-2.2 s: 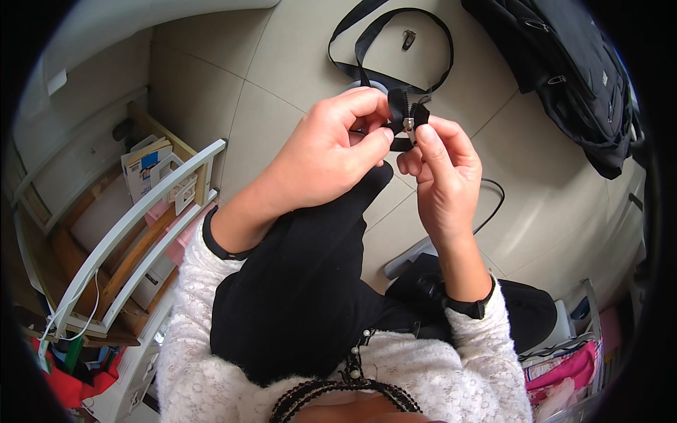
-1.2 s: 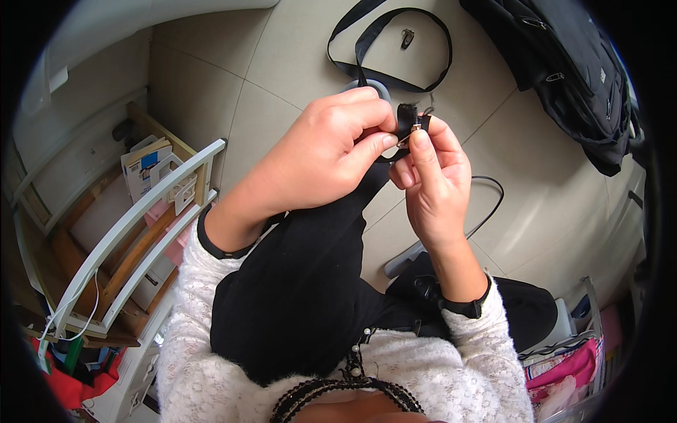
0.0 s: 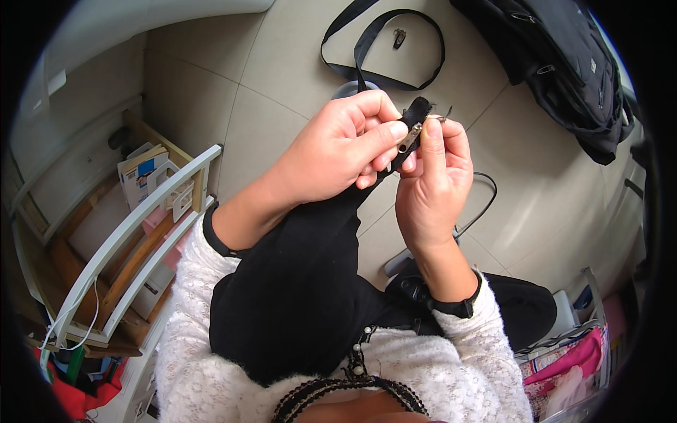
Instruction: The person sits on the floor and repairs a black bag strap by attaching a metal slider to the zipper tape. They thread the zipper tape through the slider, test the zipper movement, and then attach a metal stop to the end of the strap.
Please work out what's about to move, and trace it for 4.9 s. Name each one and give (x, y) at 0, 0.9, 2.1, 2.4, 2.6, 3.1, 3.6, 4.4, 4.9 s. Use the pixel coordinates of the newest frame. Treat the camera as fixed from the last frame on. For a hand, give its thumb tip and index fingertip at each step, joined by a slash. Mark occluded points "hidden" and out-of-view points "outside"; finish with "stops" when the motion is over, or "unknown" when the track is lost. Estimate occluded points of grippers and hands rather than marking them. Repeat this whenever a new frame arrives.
long black zipper tape: (410, 118) (395, 116) (392, 112) (399, 110) (398, 114) (390, 114) (379, 113) (399, 129) (344, 105)
small silver zipper slider: (411, 134) hidden (401, 116) (415, 113) (418, 114) (411, 108) (401, 102) (434, 87) (449, 83)
left hand: (404, 127)/(397, 139) (403, 129)/(402, 131) (404, 127)/(404, 123) (410, 125)/(416, 128) (410, 129)/(417, 125) (402, 140)/(408, 130) (401, 127)/(407, 124) (399, 145)/(403, 150) (352, 94)/(364, 99)
right hand: (431, 124)/(424, 123) (419, 124)/(416, 123) (430, 118)/(421, 109) (421, 122)/(417, 112) (416, 124)/(417, 112) (405, 122)/(408, 104) (408, 128)/(424, 95) (438, 93)/(444, 94) (453, 85)/(454, 88)

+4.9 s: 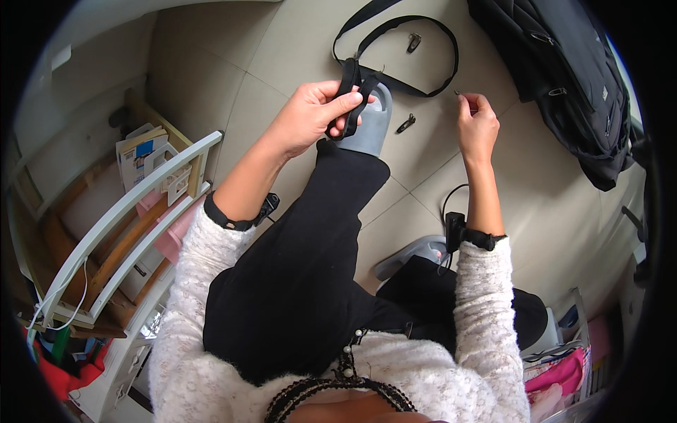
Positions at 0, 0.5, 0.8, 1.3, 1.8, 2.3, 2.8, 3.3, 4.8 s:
long black zipper tape: (351, 106) (335, 110) (337, 111) (339, 111) (339, 112) (364, 115) (384, 122) (372, 116) (362, 115)
small silver zipper slider: (458, 94) (446, 107) (447, 111) stops
zipper slider with long black pull tab: (406, 124) (406, 124) (406, 124) (406, 124) (403, 122) (409, 118) (429, 148) (406, 142) (395, 136)
left hand: (360, 96)/(371, 102) (335, 93)/(352, 96) (338, 94)/(354, 98) (341, 94)/(357, 99) (342, 98)/(358, 102) (369, 103)/(383, 106) (391, 119)/(404, 121) (392, 125)/(404, 120) (380, 111)/(390, 116)
right hand: (461, 97)/(462, 99) (453, 111)/(450, 111) (453, 114)/(456, 113) (420, 131)/(421, 117) (412, 124)/(416, 131) (423, 115)/(406, 115) (424, 143)/(424, 124) (416, 136)/(416, 120) (413, 135)/(401, 124)

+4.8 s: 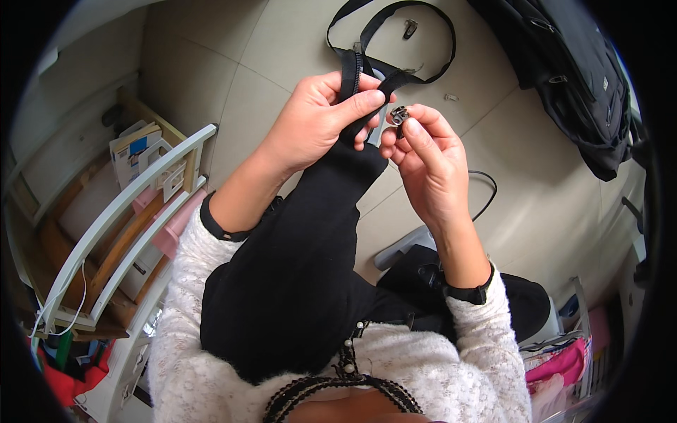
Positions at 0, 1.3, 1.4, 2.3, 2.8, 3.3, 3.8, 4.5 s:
long black zipper tape: (360, 100) (361, 97) (366, 102) (406, 108) (382, 114) (380, 165) (379, 162) (384, 161)
zipper slider with long black pull tab: (399, 117) (405, 91) (408, 89) (417, 82) (427, 96) (410, 113) (400, 112) (402, 124)
left hand: (378, 96)/(389, 102) (390, 121)/(391, 107) (393, 119)/(392, 110) (406, 122)/(383, 134) (389, 121)/(405, 124) (381, 107)/(387, 105) (389, 112)/(386, 111) (394, 120)/(392, 121)
right hand: (414, 121)/(400, 109) (425, 101)/(415, 93) (421, 100)/(416, 93) (431, 89)/(431, 85) (444, 96)/(435, 90) (427, 110)/(419, 107) (417, 114)/(414, 112) (418, 121)/(417, 115)

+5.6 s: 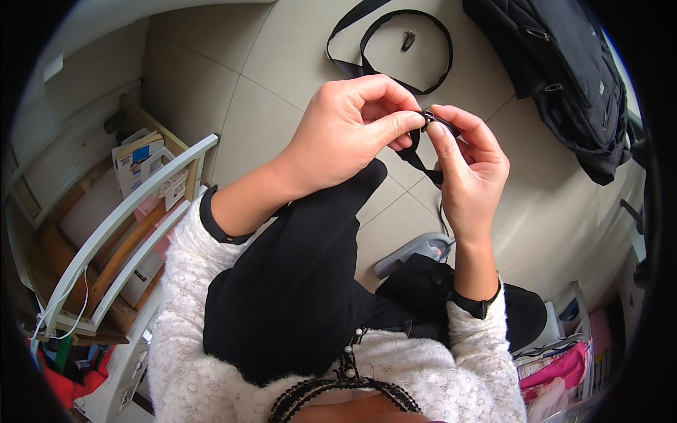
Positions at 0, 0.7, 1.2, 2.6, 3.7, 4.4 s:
long black zipper tape: (409, 152) (410, 159) (416, 162) (403, 171) (421, 120) (407, 152)
zipper slider with long black pull tab: (435, 121) (432, 126) (437, 131) (406, 116) (404, 83) (410, 90)
left hand: (415, 118)/(417, 114) (414, 118)/(417, 117) (413, 126)/(414, 123) (410, 139)/(424, 134) (411, 106)/(429, 96) (411, 110)/(432, 101)
right hand: (433, 128)/(434, 113) (428, 131)/(428, 122) (426, 136)/(427, 122) (433, 127)/(434, 105) (443, 104)/(436, 95) (438, 122)/(431, 103)

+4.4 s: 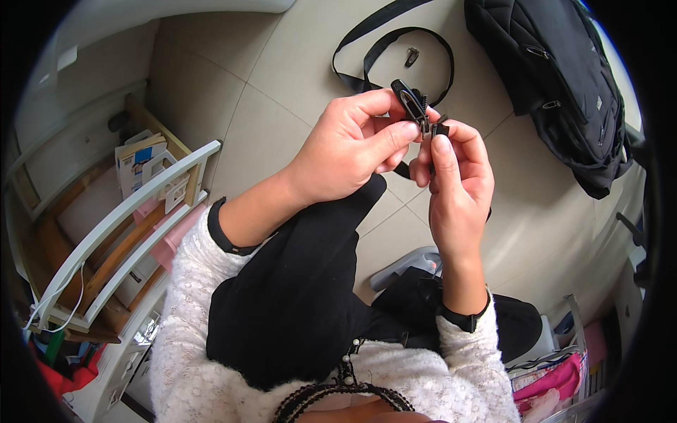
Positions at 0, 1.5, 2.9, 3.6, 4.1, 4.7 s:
long black zipper tape: (407, 167) (431, 127) (390, 146) (400, 156) (402, 167) (399, 154)
zipper slider with long black pull tab: (413, 108) (433, 108) (410, 106) (442, 123) (436, 120) (440, 129)
left hand: (412, 127)/(433, 119) (431, 139)/(454, 111) (401, 113)/(414, 104) (413, 128)/(430, 106) (399, 118)/(403, 111) (406, 120)/(407, 110)
right hand: (438, 139)/(431, 121) (447, 135)/(441, 117) (435, 128)/(432, 118) (431, 134)/(426, 124) (436, 132)/(423, 121) (440, 137)/(441, 111)

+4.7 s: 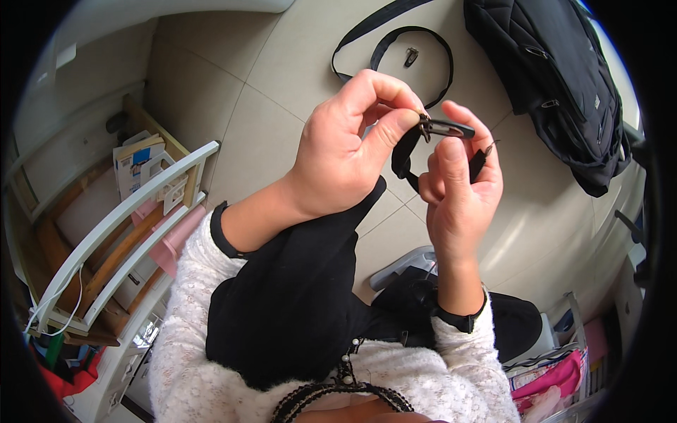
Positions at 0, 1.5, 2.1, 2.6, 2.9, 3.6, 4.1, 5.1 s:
long black zipper tape: (402, 152) (431, 155) (431, 155) (417, 167) (417, 169) (425, 163) (417, 162) (425, 160)
zipper slider with long black pull tab: (442, 128) (451, 152) (454, 149) (451, 152) (455, 155) (451, 148) (444, 149) (459, 142)
left hand: (409, 119)/(409, 108) (427, 129)/(426, 120) (422, 135)/(436, 121) (425, 149)/(419, 141) (430, 148)/(425, 142) (431, 131)/(431, 126) (423, 129)/(418, 121) (432, 141)/(434, 120)
right hand: (442, 136)/(443, 110) (440, 162)/(462, 152) (439, 150)/(457, 144) (437, 151)/(451, 151) (440, 156)/(455, 157) (435, 155)/(451, 152) (436, 151)/(444, 147) (448, 143)/(460, 142)

